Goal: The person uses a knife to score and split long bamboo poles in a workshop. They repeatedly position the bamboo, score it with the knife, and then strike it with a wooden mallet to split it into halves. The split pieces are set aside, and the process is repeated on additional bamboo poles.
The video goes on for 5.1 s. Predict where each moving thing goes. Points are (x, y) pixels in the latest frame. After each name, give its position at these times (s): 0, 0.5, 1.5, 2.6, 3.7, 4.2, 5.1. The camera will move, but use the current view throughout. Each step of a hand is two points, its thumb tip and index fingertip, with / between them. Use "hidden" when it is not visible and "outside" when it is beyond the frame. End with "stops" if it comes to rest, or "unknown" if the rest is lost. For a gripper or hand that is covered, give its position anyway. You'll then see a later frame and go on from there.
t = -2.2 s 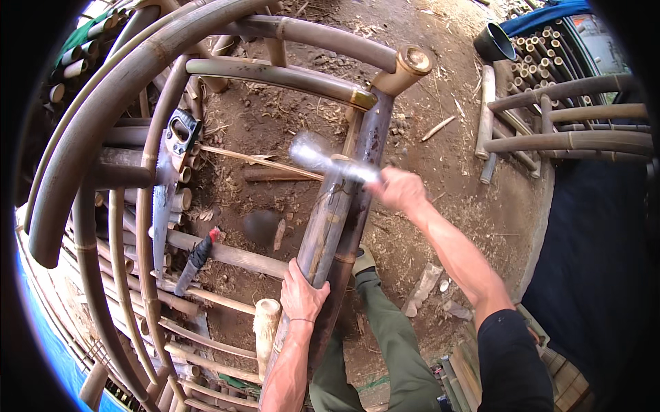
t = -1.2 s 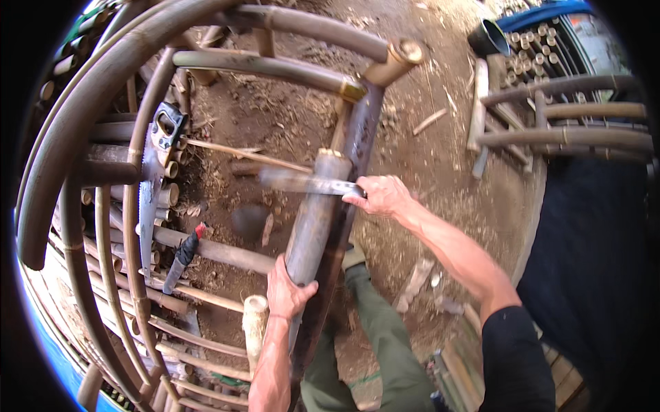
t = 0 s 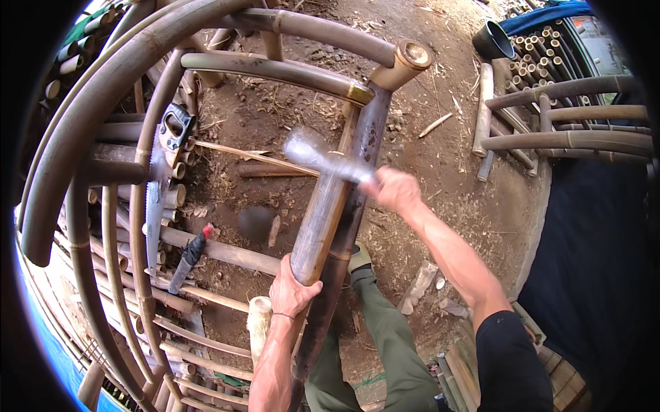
long brown bamboo pole: (307, 257) (306, 258) (279, 333) (289, 378) hidden hidden outside
machete with wooden handle: (349, 170) (336, 205) (285, 209) (212, 230) (238, 207) stops
knife with black and red handle: (189, 260) (189, 260) (189, 260) hidden outside (440, 388) outside
left hand: (319, 280)/(287, 251) (319, 284)/(282, 251) (319, 293)/(279, 282) outside unknown
right hand: (357, 192)/(375, 185) (352, 201)/(371, 193) (293, 212)/(301, 185) (219, 246)/(193, 238) (412, 411)/(390, 411) (424, 388)/(416, 393) (454, 403)/(410, 400)

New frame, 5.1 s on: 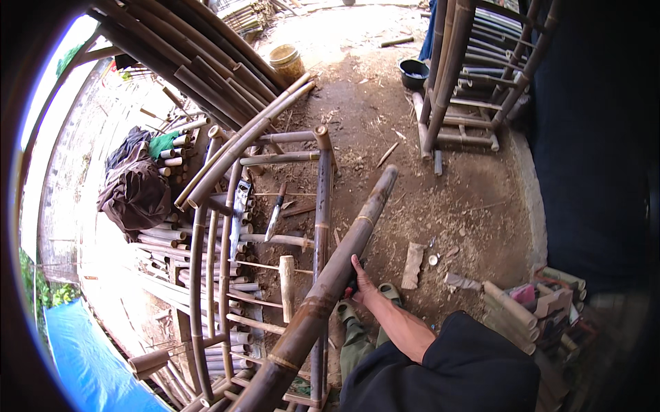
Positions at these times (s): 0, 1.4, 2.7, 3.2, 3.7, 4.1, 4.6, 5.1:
long brown bamboo pole: (325, 291) (286, 150) (470, 398) outside outside outside outside outside
knife with black and red handle: (351, 286) (442, 237) (539, 379) outside hidden outside outside outside
left hand: (212, 410)/(192, 395) (227, 62)/(204, 43) unknown
right hand: (355, 256)/(340, 266) (412, 246)/(415, 249) (507, 373)/(510, 353) outside outside outside outside outside

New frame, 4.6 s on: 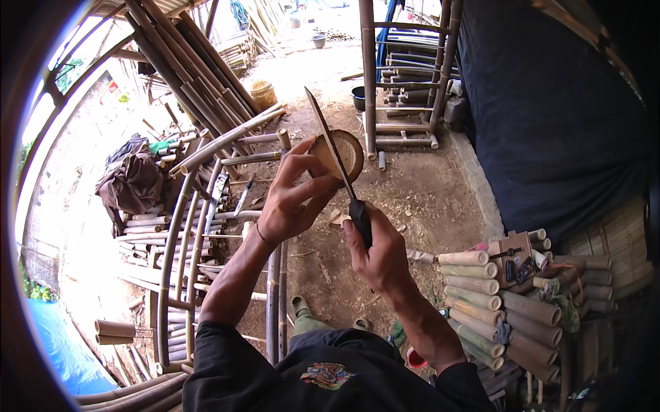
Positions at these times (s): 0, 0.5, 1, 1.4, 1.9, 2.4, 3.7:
long brown bamboo pole: (336, 158) (336, 176) (336, 195) (335, 188) (325, 166) (311, 165) (233, 94)
knife with black and red handle: (350, 191) (350, 205) (350, 219) (350, 212) (352, 193) (349, 165) hidden
left hand: (334, 191)/(340, 183) (332, 206)/(323, 170) (334, 223)/(318, 168) (333, 216)/(316, 159) (390, 121)/(382, 75) (363, 86)/(345, 39) (149, 84)/(149, 90)
right hand: (348, 225)/(356, 206) (348, 235)/(358, 218) (351, 254)/(362, 239) (352, 245)/(365, 232) (344, 203)/(361, 202) (339, 168)/(360, 171) (252, 245)/(271, 240)

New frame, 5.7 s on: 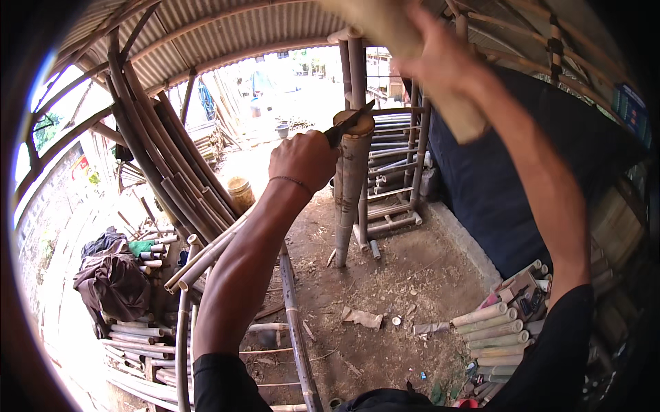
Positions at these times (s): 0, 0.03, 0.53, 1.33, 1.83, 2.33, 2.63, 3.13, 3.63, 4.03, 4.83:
long brown bamboo pole: (351, 185) (353, 185) (346, 187) (346, 186) (346, 167) (350, 190) (373, 180) (396, 177) (397, 183) (395, 177) (376, 186)
knife with black and red handle: (338, 130) (344, 129) (323, 165) (326, 201) (323, 169) (329, 150) (349, 161) (371, 188) (373, 192) (372, 184) (351, 202)
wooden club mallet: (412, 46) (443, 48) (431, 61) (388, 185) (399, 149) (432, 148) (451, 134) (451, 160) (441, 175) (458, 168) (462, 120)
left hand: (331, 152)/(314, 155) (335, 150)/(318, 153) (324, 185)/(306, 189) (329, 216)/(315, 215) (326, 177)/(312, 182) (331, 161)/(322, 161) (343, 176)/(330, 178) (364, 197)/(351, 198) (365, 204)/(351, 202) (362, 198)/(351, 200) (349, 208)/(337, 206)
right hand: (390, 59)/(399, 27) (398, 51)/(408, 18) (429, 83)/(444, 28) (387, 174)/(397, 138) (380, 158)/(382, 121) (405, 142)/(403, 97) (434, 133)/(435, 86) (441, 165)/(442, 120) (442, 179)/(441, 142) (468, 130)/(490, 104) (469, 146)/(485, 111)

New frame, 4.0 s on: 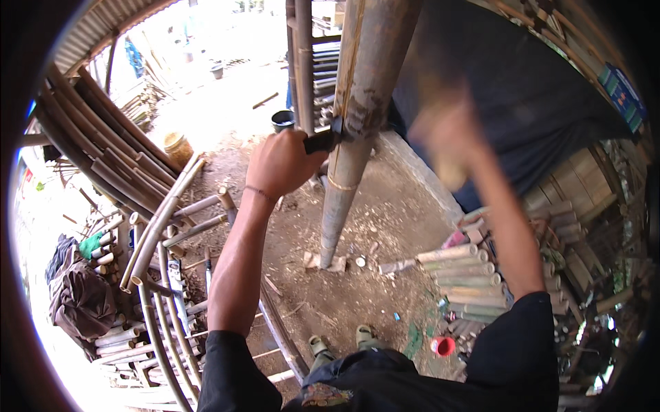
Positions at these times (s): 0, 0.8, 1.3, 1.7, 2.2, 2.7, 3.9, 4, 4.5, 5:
long brown bamboo pole: (359, 129) (334, 141) (344, 147) (344, 149) (339, 119) (346, 126) (310, 128) (332, 129) (311, 141) (304, 145)
knife with black and red handle: (328, 139) (301, 166) (312, 167) (309, 181) (308, 151) (322, 151) (293, 195) (307, 193) (304, 215) (303, 220)
wooden club mallet: (443, 118) (455, 60) (443, 95) (393, 180) (483, 87) (362, 82) (438, 36) (402, 112) (423, 62) (361, 175)
left hand: (317, 160)/(301, 163) (300, 175)/(283, 174) (310, 174)/(290, 176) (318, 177)/(295, 181) (315, 163)/(289, 161) (323, 164)/(304, 169) (297, 212)/(282, 216) (311, 207)/(296, 211) (310, 227)/(299, 229) (309, 235)/(300, 235)
right hand: (459, 73)/(489, 47) (461, 93)/(484, 54) (453, 136)/(476, 86) (409, 193)/(414, 147) (446, 156)/(493, 101) (391, 147)/(402, 90) (399, 57)/(424, 31) (383, 120)/(397, 85) (383, 108)/(407, 72) (368, 197)/(364, 180)

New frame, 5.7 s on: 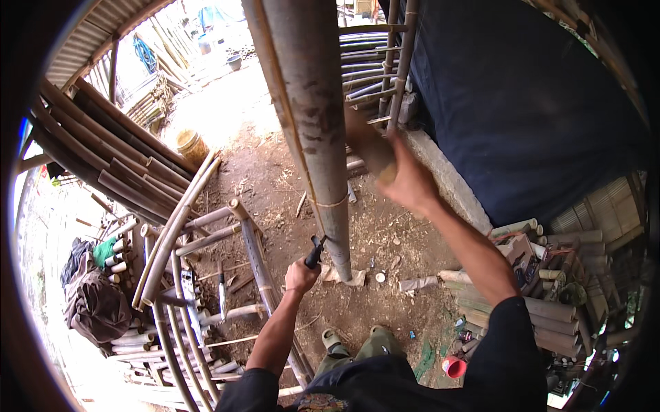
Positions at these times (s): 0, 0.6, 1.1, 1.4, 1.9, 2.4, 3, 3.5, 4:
long brown bamboo pole: (320, 149) (311, 135) (305, 164) (307, 147) (265, 183) (231, 188) (224, 201) (214, 222) (288, 139)
knife with black and red handle: (316, 251) (318, 228) (327, 245) (332, 232) (340, 257) (338, 258) (339, 261) (339, 266) (382, 230)
wooden club mallet: (371, 149) (369, 85) (361, 142) (361, 189) (363, 214) (371, 189) (366, 213) (356, 242) (400, 223)
left hand: (314, 262)/(306, 262) (316, 252)/(309, 251) (325, 265)/(318, 265) (327, 257)/(320, 256) (331, 273)/(324, 273) (320, 275)/(313, 276) (321, 276)/(316, 276) (325, 280)/(319, 279) (295, 144)/(308, 141)
right hand: (379, 171)/(391, 127) (371, 147)/(388, 106) (371, 179)/(383, 140) (376, 229)/(375, 197) (377, 231)/(383, 203) (379, 235)/(392, 207) (376, 247)/(391, 221) (367, 270)/(376, 243) (391, 154)/(383, 122)

